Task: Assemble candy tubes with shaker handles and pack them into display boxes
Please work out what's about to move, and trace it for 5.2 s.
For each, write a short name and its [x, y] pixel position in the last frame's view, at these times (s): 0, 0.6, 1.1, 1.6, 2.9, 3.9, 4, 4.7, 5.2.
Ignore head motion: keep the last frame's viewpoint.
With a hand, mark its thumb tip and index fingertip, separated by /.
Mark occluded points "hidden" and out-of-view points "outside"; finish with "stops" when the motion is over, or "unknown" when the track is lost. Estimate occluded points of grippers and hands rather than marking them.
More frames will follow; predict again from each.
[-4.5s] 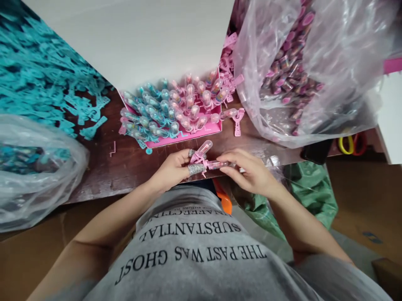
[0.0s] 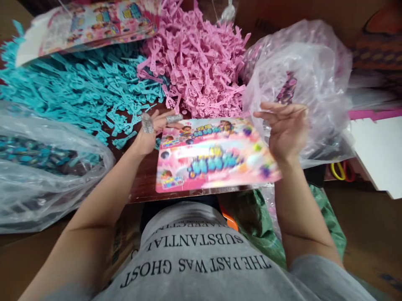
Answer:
printed display box filled with candy toys: [215, 155] [211, 140] [213, 136] [212, 131] [211, 127] [210, 131] [209, 132] stops
right hand: [294, 113]/[274, 114] [256, 147]/[263, 136] [257, 146]/[266, 145] unknown

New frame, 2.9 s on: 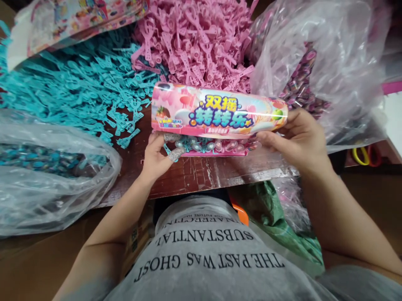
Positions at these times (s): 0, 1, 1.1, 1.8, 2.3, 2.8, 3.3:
printed display box filled with candy toys: [217, 119] [215, 122] [215, 124] [216, 126] [219, 125] [221, 126] [215, 128]
right hand: [255, 135]/[275, 127] [260, 135]/[263, 137] [262, 137]/[266, 140] [263, 138]/[267, 140] [265, 143]/[269, 144] [261, 147]/[262, 149] [260, 150]/[262, 152]

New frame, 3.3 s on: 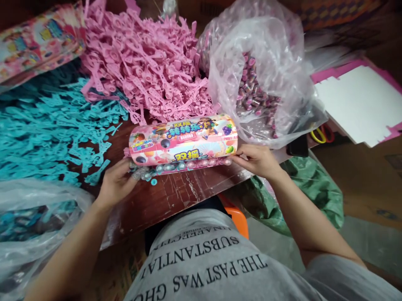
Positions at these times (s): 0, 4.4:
printed display box filled with candy toys: [183, 145] [193, 169]

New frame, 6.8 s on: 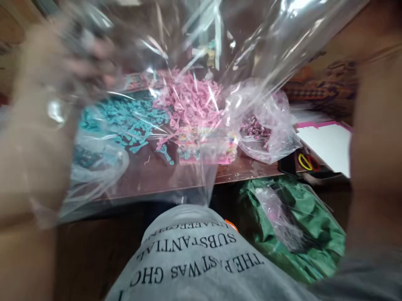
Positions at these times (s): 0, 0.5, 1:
clear plastic wrapping bag: hidden [208, 207] [202, 217]

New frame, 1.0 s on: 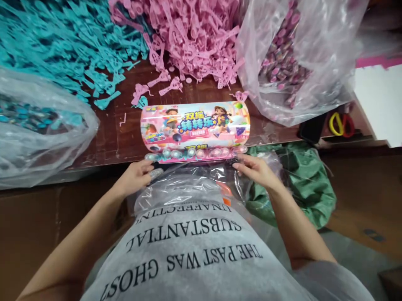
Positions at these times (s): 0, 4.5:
printed display box filled with candy toys: [195, 131] [197, 102]
clear plastic wrapping bag: [192, 188] [175, 94]
left hand: [159, 176]/[160, 169] [128, 123]/[134, 124]
right hand: [233, 164]/[229, 155] [228, 30]/[228, 26]

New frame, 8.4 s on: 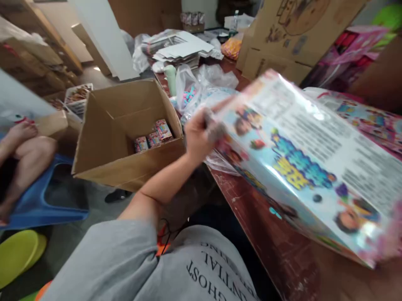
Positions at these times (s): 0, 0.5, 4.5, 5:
printed display box filled with candy toys: [305, 163] [127, 121] hidden hidden
clear plastic wrapping bag: [300, 161] [124, 116] hidden hidden
left hand: [222, 107]/[217, 113] [115, 80]/[110, 96] [269, 160]/[259, 139] outside

